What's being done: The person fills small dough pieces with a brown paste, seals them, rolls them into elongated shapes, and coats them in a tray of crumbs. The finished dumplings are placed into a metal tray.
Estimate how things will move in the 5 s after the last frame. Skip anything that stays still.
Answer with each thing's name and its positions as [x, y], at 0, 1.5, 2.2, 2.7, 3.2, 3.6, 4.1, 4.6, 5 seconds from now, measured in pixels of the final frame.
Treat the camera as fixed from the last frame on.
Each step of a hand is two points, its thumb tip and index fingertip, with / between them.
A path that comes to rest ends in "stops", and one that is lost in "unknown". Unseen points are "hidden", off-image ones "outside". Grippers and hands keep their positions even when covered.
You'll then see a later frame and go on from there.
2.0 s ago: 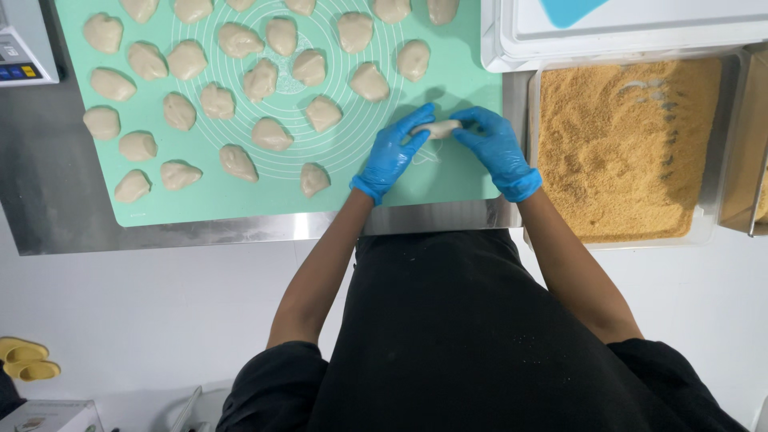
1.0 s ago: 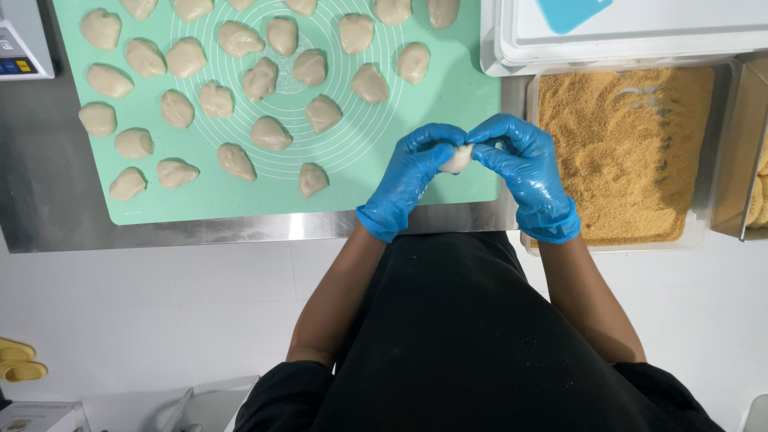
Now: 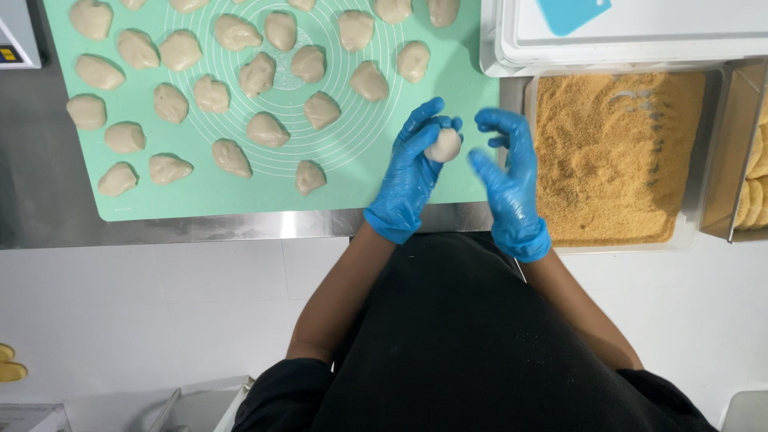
oblong filled dough dumpling: [443, 144] [478, 154] [523, 167] [575, 158] [612, 152] [608, 144] [612, 162] [620, 162] [619, 161]
left hand: [433, 128]/[440, 104] [475, 159]/[484, 136] [529, 178]/[540, 148] [621, 205]/[644, 175] [602, 168]/[623, 132] [595, 157]/[598, 134] [603, 156]/[609, 126] [605, 172]/[597, 136] [614, 178]/[606, 140]
right hand: [460, 161]/[477, 117] [498, 163]/[504, 148] [549, 162]/[578, 135] [692, 176]/[685, 165] [626, 175]/[637, 153] [620, 159]/[624, 139] [631, 164]/[631, 150] [646, 174]/[648, 145] [623, 175]/[621, 153]

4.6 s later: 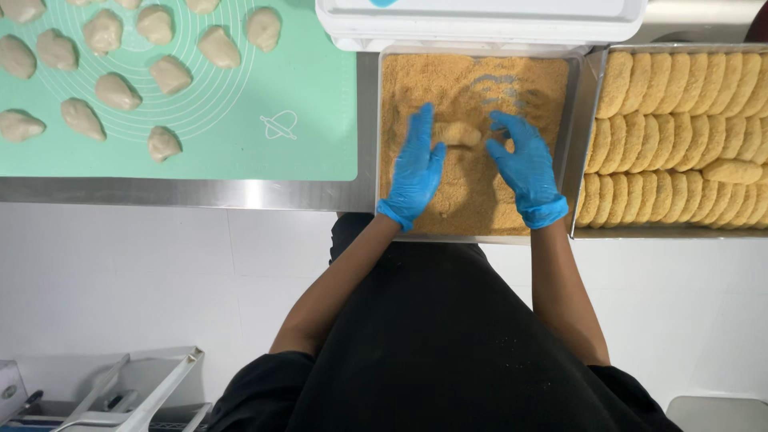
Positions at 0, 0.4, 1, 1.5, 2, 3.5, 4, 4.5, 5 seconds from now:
oblong filled dough dumpling: [456, 134] [451, 133] [451, 138] [454, 148] [556, 121] hidden hidden hidden hidden
pale dough piece: [263, 29] [263, 29] [263, 29] [263, 29] [263, 29] [260, 24] [302, 30] [323, 90] [323, 90]
left hand: [444, 146]/[428, 105] [442, 150]/[435, 109] [437, 150]/[431, 131] [421, 145]/[433, 124] [529, 116]/[544, 96] [247, 22]/[231, 7] [284, 55]/[265, 31] [236, 99]/[230, 75] [218, 124]/[224, 113]
right hand: [483, 149]/[485, 116] [454, 149]/[454, 125] [485, 151]/[480, 126] [456, 157]/[456, 134] [574, 136]/[578, 112] [371, 157]/[364, 117] [259, 76]/[250, 53] [291, 72]/[291, 55] [250, 74]/[239, 21]

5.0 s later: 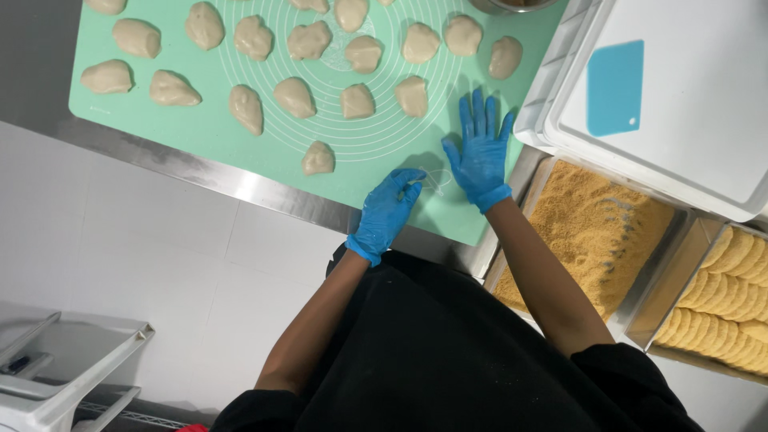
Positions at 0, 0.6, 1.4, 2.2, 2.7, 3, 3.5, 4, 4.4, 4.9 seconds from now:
pale dough piece: [466, 164] [466, 164] [483, 170] [403, 108] [397, 107] [393, 104] [396, 102] [409, 91] [443, 53] [430, 52]
yellow spatula: hidden hidden hidden outside outside outside outside outside [507, 50] [508, 79]
left hand: [419, 187]/[422, 175] [414, 187]/[417, 178] [460, 160]/[486, 152] [387, 84]/[405, 74] [385, 89]/[397, 80] [385, 89]/[395, 72] [387, 86]/[400, 74] [396, 79]/[417, 70] [423, 34]/[451, 21] [406, 34]/[432, 18]
right hand: [443, 142]/[464, 100] [462, 132]/[467, 98] [483, 175]/[484, 151] outside outside outside outside outside [519, 63]/[522, 35] [525, 96]/[521, 70]

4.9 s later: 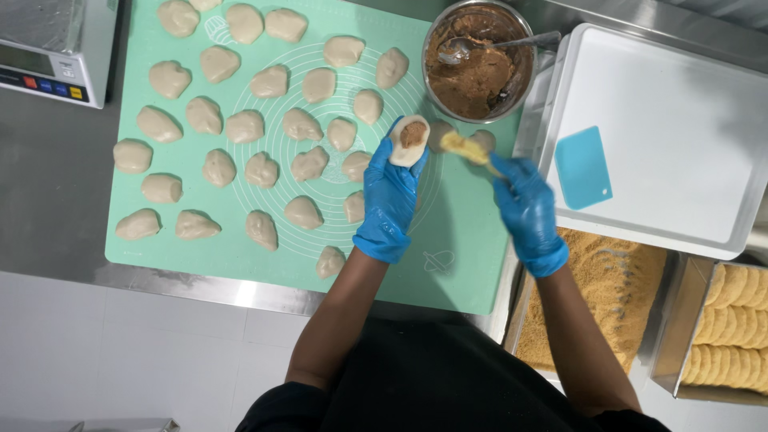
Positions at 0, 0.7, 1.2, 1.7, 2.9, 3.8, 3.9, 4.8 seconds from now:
pale dough piece: [409, 140] [431, 185] [423, 154] [431, 185] [455, 267] [448, 258] [447, 252] [461, 223]
yellow spatula: [480, 157] [500, 60] [500, 60] [500, 60] hidden hidden hidden hidden
left hand: [388, 142]/[406, 124] [414, 184]/[428, 160] [420, 159]/[420, 130] [415, 175]/[429, 157] [455, 272]/[459, 254] [444, 271]/[447, 247] [443, 261]/[447, 240] [451, 238]/[462, 211]
right hand: [496, 175]/[489, 156] [460, 167]/[449, 159] [440, 186]/[432, 148] [451, 214]/[430, 178] [461, 272]/[462, 257] [456, 269]/[459, 249] [458, 263]/[459, 243] [464, 233]/[471, 210]

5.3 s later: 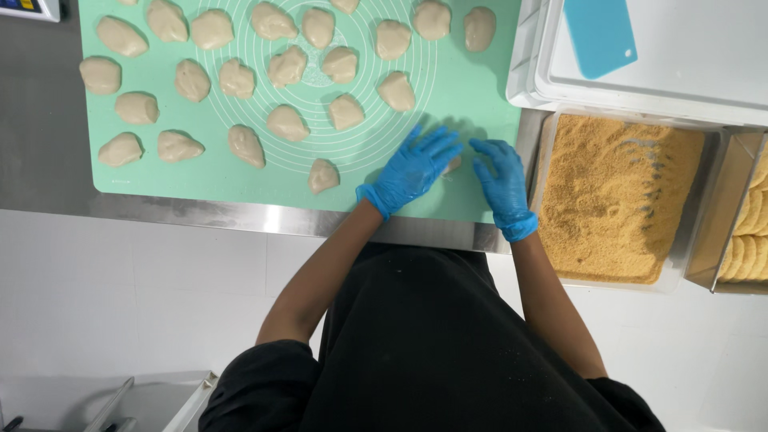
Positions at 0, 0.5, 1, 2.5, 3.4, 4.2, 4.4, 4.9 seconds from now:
pale dough piece: [449, 163] [450, 160] [451, 158] [465, 159] [472, 180] [469, 167] [473, 171] [465, 155]
left hand: [448, 168]/[460, 145] [445, 209]/[473, 174] [454, 180]/[467, 127] [472, 171]/[472, 141] [478, 192]/[485, 161] [469, 167]/[478, 145] [471, 174]/[481, 152] [440, 151]/[452, 128]
right hand: [476, 159]/[474, 143] [500, 158]/[499, 140] [488, 162]/[490, 143] [480, 165]/[488, 149] [489, 168]/[507, 139] [481, 169]/[487, 164] [487, 159]/[491, 158] [453, 175]/[469, 143]

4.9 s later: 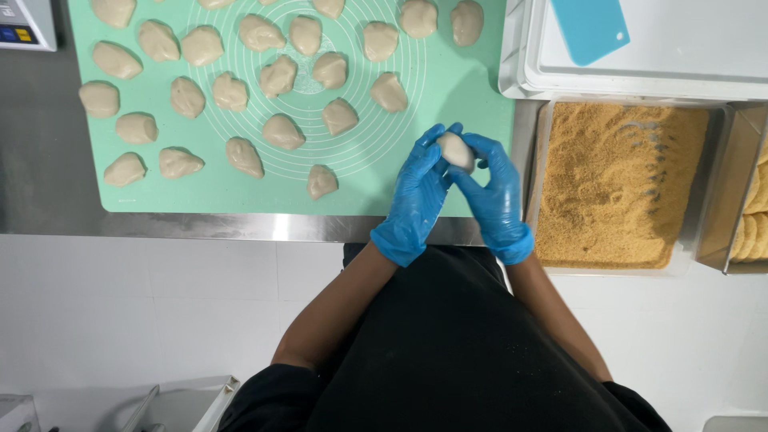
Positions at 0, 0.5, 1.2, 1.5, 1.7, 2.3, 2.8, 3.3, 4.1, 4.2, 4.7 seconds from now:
pale dough piece: [456, 151] [459, 179] [466, 174] [461, 169] [466, 170] [459, 184] [445, 170] [446, 164] [448, 154] [448, 152] [586, 171]
left hand: [431, 149]/[442, 124] [441, 177]/[463, 162] [471, 180]/[477, 157] [472, 178]/[472, 153] [461, 170]/[469, 152] [470, 199]/[475, 170] [445, 158]/[457, 143] [457, 207]/[475, 159] [440, 167]/[435, 144] [439, 163]/[434, 138] [572, 171]/[575, 156]
right hand: [445, 172]/[459, 139] [470, 187]/[471, 159] [472, 187]/[483, 160] [483, 175]/[485, 159] [483, 181]/[492, 163] [486, 185]/[498, 174] [487, 154]/[499, 123] [511, 158]/[525, 127] [464, 159]/[464, 132] [462, 160]/[462, 140] [607, 179]/[599, 160]

